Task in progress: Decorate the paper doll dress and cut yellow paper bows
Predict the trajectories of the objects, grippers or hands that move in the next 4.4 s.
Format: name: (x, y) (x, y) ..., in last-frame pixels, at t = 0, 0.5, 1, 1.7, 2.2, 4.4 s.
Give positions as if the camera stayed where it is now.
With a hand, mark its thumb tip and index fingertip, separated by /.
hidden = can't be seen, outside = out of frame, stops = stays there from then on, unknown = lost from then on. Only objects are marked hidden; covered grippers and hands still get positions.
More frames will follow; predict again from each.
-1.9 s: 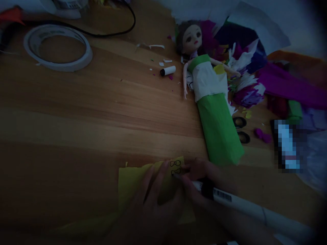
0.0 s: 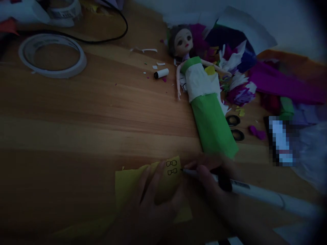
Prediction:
white marker pen: (250, 191) (280, 221) (245, 209) (243, 209) (245, 209) hidden
left hand: (172, 194)/(184, 179) (170, 225)/(176, 203) outside/(179, 197) (177, 234)/(180, 197) (175, 232)/(179, 197) (175, 239)/(179, 197)
right hand: (194, 165)/(201, 175) (200, 187)/(212, 189) (182, 177)/(195, 189) (180, 178)/(193, 191) (184, 176)/(197, 191) unknown

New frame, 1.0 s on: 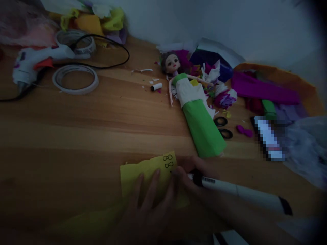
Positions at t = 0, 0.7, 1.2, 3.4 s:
left hand: (180, 237)/(178, 191) (178, 227)/(178, 190) (176, 225)/(178, 190) (177, 233)/(178, 192)

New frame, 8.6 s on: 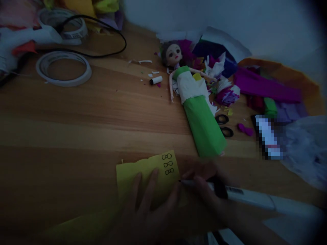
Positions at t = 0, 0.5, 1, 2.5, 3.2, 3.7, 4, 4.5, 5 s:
white marker pen: (250, 197) (236, 200) (233, 199) (235, 198) (237, 198) (237, 199) (236, 198) (246, 197) (232, 199)
left hand: (177, 231)/(179, 191) (174, 226)/(181, 194) (170, 221)/(181, 194) (171, 222)/(182, 195) (169, 223)/(181, 196) (170, 223)/(181, 196) (171, 223)/(181, 196) (171, 222)/(181, 195) (171, 218)/(183, 194)
right hand: (190, 174)/(199, 185) (181, 174)/(190, 189) (178, 174)/(188, 187) (181, 172)/(191, 186) (185, 169)/(193, 187) (186, 171)/(194, 188) (185, 171)/(189, 187) (189, 168)/(197, 184) (178, 173)/(187, 188)

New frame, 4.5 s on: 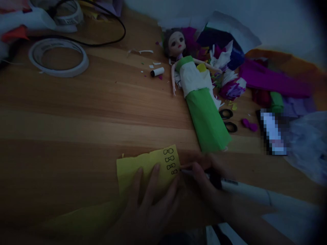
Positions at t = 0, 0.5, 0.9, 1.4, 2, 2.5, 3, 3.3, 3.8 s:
white marker pen: (251, 193) (236, 195) (237, 193) (233, 195) (233, 195) (234, 195) (243, 196) (289, 202) (251, 172)
left hand: (172, 216)/(182, 190) (172, 213)/(184, 189) (173, 211)/(185, 189) (173, 213)/(186, 189) (174, 211)/(186, 188) (173, 212)/(184, 188) (172, 211)/(182, 189) (174, 223)/(181, 188) (157, 210)/(173, 162)
right hand: (191, 163)/(199, 180) (180, 168)/(189, 183) (181, 167)/(187, 182) (178, 170)/(188, 184) (178, 171)/(191, 187) (179, 172)/(193, 187) (184, 170)/(195, 184) (214, 158)/(216, 164) (242, 146)/(239, 142)

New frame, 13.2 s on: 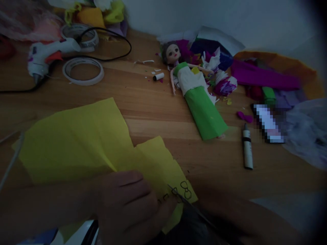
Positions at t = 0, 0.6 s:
left hand: (159, 203)/(174, 207) (164, 196)/(170, 202)

